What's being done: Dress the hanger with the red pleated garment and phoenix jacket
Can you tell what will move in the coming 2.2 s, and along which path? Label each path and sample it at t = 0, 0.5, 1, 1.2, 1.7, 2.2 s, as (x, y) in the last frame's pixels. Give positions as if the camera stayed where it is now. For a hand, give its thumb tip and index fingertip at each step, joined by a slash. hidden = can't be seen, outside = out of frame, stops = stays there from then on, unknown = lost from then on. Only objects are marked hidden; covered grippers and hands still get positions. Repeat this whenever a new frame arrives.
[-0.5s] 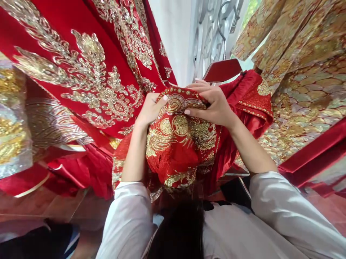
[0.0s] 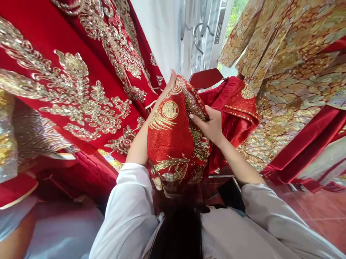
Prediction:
red jacket with gold phoenix embroidery: (176, 137) (182, 141) (180, 142) (176, 142) (173, 144) (171, 141)
right hand: (189, 116)/(189, 113) (198, 117)/(195, 118) (194, 120)/(191, 115) (184, 125)/(183, 124) (203, 101)/(196, 99) (192, 97)/(192, 95)

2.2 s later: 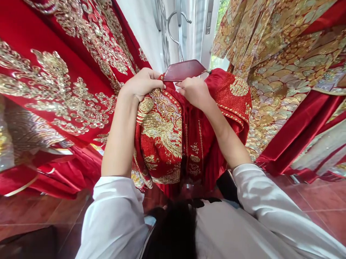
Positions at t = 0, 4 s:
red jacket with gold phoenix embroidery: (159, 135) (153, 119)
left hand: (169, 87)/(165, 88) (205, 62)/(208, 61)
right hand: (178, 90)/(179, 89) (211, 88)/(215, 89)

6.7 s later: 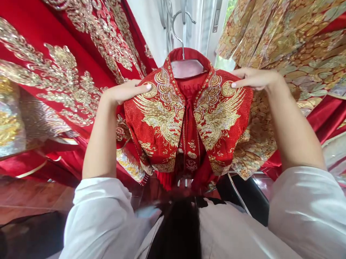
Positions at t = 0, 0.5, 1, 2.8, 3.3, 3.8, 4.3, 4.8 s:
left hand: (158, 89)/(156, 95) (184, 125)/(167, 110) (189, 147)/(190, 146) (171, 166)/(171, 167) (185, 166)/(184, 165) (192, 168)/(187, 163) (192, 167)/(187, 162) (191, 166)/(185, 161)
right hand: (226, 88)/(220, 88) (211, 102)/(225, 83) unknown

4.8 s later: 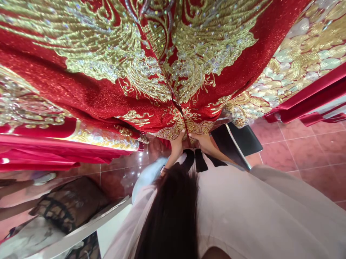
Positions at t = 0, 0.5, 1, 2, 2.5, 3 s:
red jacket with gold phoenix embroidery: (168, 68) (169, 70) (167, 70) (165, 63) (165, 62) (163, 53)
left hand: (184, 130)/(176, 124) (185, 131)/(178, 125) (182, 132)/(178, 128) (183, 134)/(181, 135) (182, 135)/(180, 134) (180, 132)/(178, 130)
right hand: (188, 134)/(191, 129) (189, 133)/(192, 129) (185, 133)/(187, 135) (182, 128)/(184, 132) (183, 135)/(189, 140) (180, 129)/(179, 132)

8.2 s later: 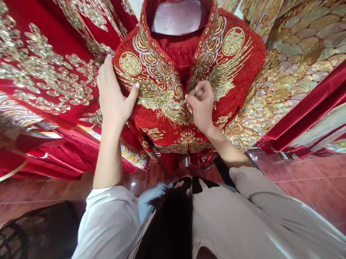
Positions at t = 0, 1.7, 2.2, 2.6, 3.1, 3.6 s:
right hand: (186, 94)/(192, 92) (194, 161)/(197, 159) (195, 148)/(196, 154) (194, 156)/(197, 155) (193, 158)/(196, 155) (196, 158)/(198, 156)

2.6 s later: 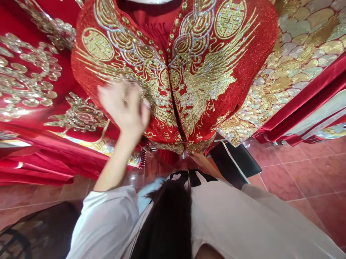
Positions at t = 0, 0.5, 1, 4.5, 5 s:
red jacket with gold phoenix embroidery: (173, 83) (172, 84) (173, 90) (254, 104) hidden
left hand: (159, 114)/(157, 104) (185, 151)/(183, 154) (189, 154)/(181, 158) unknown
right hand: (190, 151)/(193, 150) (189, 154)/(191, 151) (191, 155)/(193, 152) (319, 62)/(305, 86) unknown

